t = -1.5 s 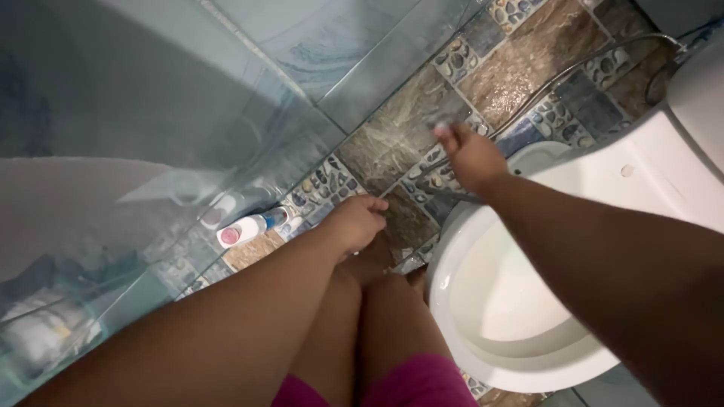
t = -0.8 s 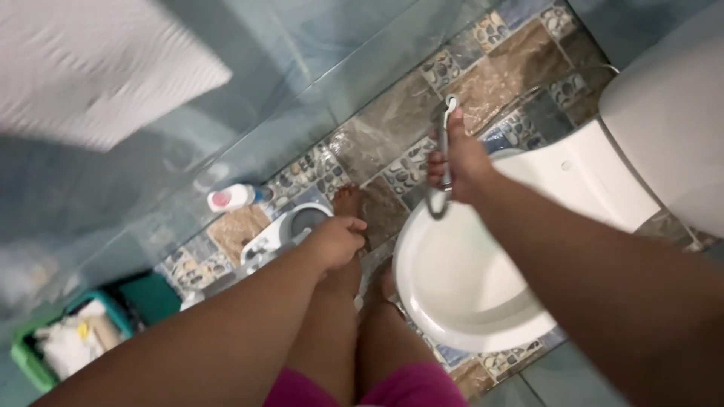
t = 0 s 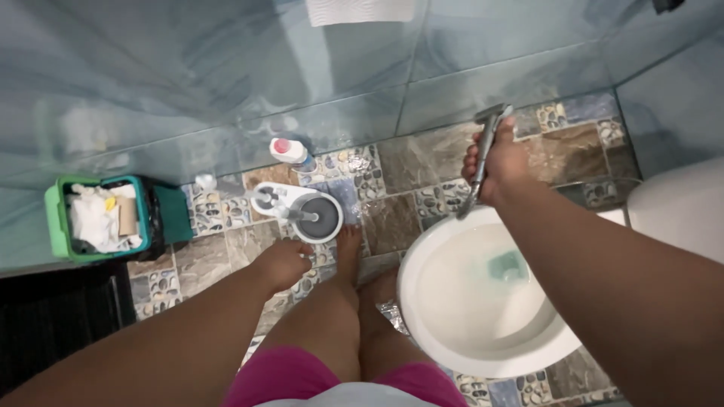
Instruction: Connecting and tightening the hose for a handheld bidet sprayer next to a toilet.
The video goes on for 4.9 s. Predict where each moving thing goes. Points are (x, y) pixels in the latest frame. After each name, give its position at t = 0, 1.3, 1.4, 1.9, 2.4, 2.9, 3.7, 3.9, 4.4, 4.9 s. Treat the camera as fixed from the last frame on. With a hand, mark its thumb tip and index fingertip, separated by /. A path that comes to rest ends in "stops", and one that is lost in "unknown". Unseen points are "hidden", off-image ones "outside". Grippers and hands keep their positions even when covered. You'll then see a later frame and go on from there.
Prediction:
chrome handheld bidet sprayer with hose: (484, 147) (495, 144) (491, 141) (501, 138) (513, 138) (494, 149) (414, 161) (381, 159) (343, 187) (331, 228)
left hand: (309, 264)/(310, 255) (312, 257)/(314, 256) (314, 251)/(316, 249) (317, 293)/(317, 270) (315, 274)/(318, 260) (312, 290)/(316, 276) (258, 351)/(262, 331) (248, 371)/(248, 353) (291, 406)/(288, 385) outside
right hand: (519, 115)/(482, 136) (535, 112)/(496, 132) (515, 113)/(481, 139) (529, 102)/(495, 130) (534, 114)/(511, 146) (515, 119)/(492, 150) (413, 131)/(403, 170) (390, 130)/(373, 166) (339, 154)/(337, 193) (314, 195)/(327, 230)

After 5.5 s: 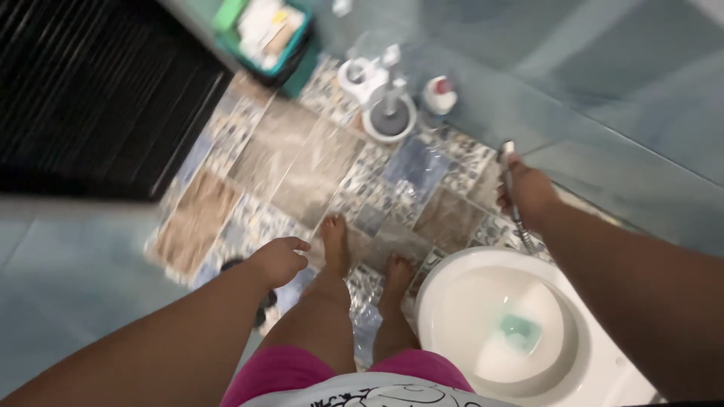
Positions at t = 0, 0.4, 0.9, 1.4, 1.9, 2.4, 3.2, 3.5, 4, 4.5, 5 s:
chrome handheld bidet sprayer with hose: (508, 179) (408, 217) (399, 165) (421, 132) (493, 181) (504, 161) (517, 173) (546, 160) (567, 152) (574, 147) (582, 152)
left hand: (304, 264)/(309, 251) (335, 167)/(340, 161) (310, 103)/(322, 104) (416, 142)/(410, 159) (501, 174)/(487, 188) (522, 172)/(504, 180) (522, 169)/(516, 168) (544, 156)/(539, 162) (570, 145)/(557, 146) (554, 145)/(544, 148) (564, 149)/(552, 151)
right hand: (519, 155)/(502, 179) (407, 213)/(414, 216) (395, 163)/(405, 174) (414, 136)/(420, 140) (501, 181)/(497, 180) (526, 212)/(522, 205) (547, 206)/(537, 202) stops

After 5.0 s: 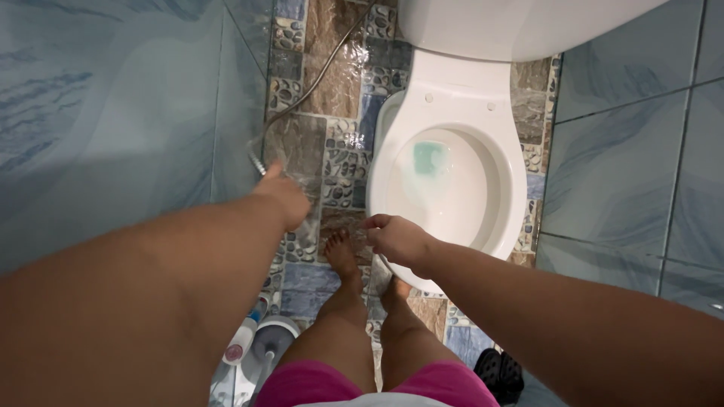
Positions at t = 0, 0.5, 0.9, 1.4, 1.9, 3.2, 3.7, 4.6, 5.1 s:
chrome handheld bidet sprayer with hose: (277, 187) (279, 184) (277, 172) (296, 188) (314, 160) outside outside outside (709, 12)
left hand: (286, 215)/(289, 214) (282, 222)/(284, 214) (286, 201)/(286, 199) (299, 208)/(298, 205) (315, 165)/(313, 153) outside outside outside outside
right hand: (370, 238)/(363, 229) (371, 237)/(364, 228) (373, 240)/(366, 230) (372, 224)/(362, 216) (367, 180)/(356, 174) outside outside outside/(524, 22) outside/(634, 74)

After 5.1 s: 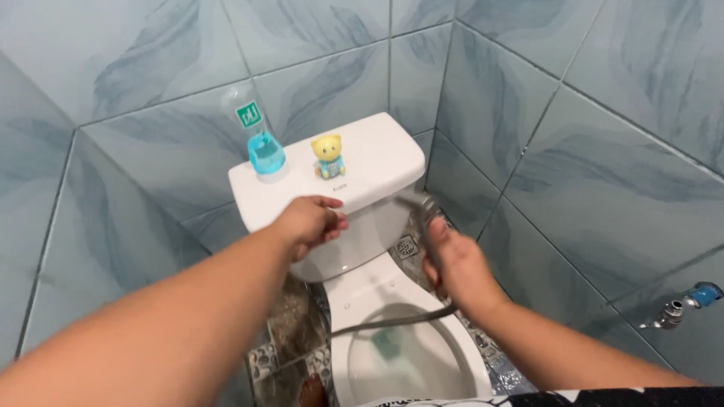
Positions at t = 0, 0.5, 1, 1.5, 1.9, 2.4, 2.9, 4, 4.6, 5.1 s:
chrome handheld bidet sprayer with hose: (428, 226) (428, 208) (400, 194) (407, 207) (489, 198) (507, 205) (460, 244) (482, 291) (465, 314) (462, 330)
clear pH Care bottle of blue liquid: (255, 128) (255, 128) (273, 101) (209, 168) (265, 191) (295, 226) (233, 219) (246, 273) (250, 306) (257, 329)
left hand: (339, 218)/(341, 208) (267, 134)/(208, 106) (303, 139)/(283, 132) (264, 185)/(239, 186) (315, 216)/(299, 214) (349, 250)/(327, 246) (290, 242)/(261, 246) (300, 308)/(277, 300) (311, 334)/(290, 323) (318, 347)/(292, 335)
right hand: (435, 221)/(427, 260) (447, 200)/(430, 244) (412, 189)/(400, 230) (415, 200)/(411, 237) (500, 194)/(482, 232) (540, 194)/(504, 234) (489, 231)/(469, 272) (492, 271)/(477, 315) (499, 304)/(467, 340) (489, 314)/(476, 359)

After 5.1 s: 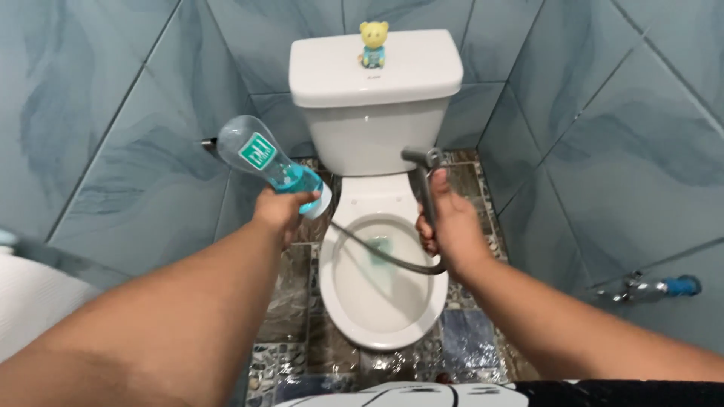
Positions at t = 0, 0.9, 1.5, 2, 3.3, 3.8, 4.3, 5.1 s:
chrome handheld bidet sprayer with hose: (427, 183) (491, 119) (463, 96) (487, 91) (500, 84) (398, 115) (419, 209) outside
clear pH Care bottle of blue liquid: (273, 165) (290, 148) (304, 25) (331, 28) (331, 28) (331, 28) (331, 28) hidden
left hand: (315, 194)/(298, 184) (331, 170)/(306, 169) (320, 64)/(307, 46) (315, 73)/(303, 52) (431, 99)/(437, 62) (363, 125)/(360, 96) (347, 180)/(350, 180) (379, 368)/(378, 361)
right hand: (451, 169)/(434, 215) (515, 105)/(482, 152) (486, 81)/(452, 120) (512, 80)/(470, 110) (530, 74)/(486, 109) (422, 102)/(394, 139) (443, 201)/(407, 229) outside

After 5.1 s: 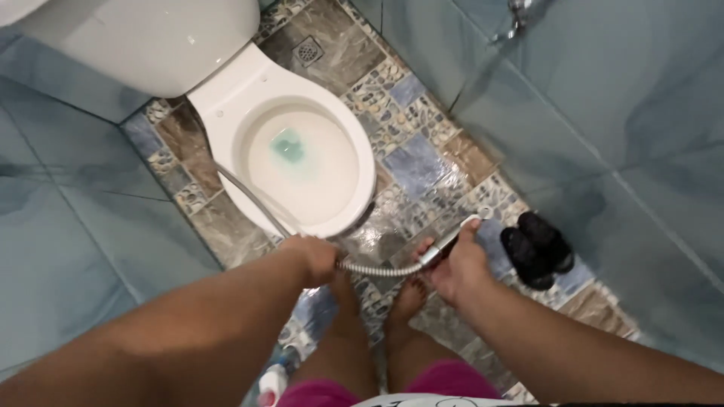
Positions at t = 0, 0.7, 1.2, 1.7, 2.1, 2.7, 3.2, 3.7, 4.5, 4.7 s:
chrome handheld bidet sprayer with hose: (452, 237) (506, 233) (544, 204) (516, 235) (505, 205) (491, 143) (506, 93) (488, 67) (485, 97) (491, 91)
left hand: (330, 277)/(329, 270) (394, 232)/(375, 220) (451, 216)/(422, 214) (507, 240)/(498, 258) (506, 215)/(480, 221) (492, 150)/(464, 169) (500, 95)/(473, 117) (482, 68)/(452, 90) (495, 98)/(468, 110) (503, 95)/(475, 114)
right hand: (478, 221)/(438, 236) (529, 234)/(505, 228) (570, 203)/(540, 195) (523, 238)/(498, 236) (511, 216)/(488, 219) (518, 164)/(505, 169) (531, 102)/(506, 114) (508, 82)/(486, 94) (491, 101)/(477, 117) (494, 90)/(484, 113)

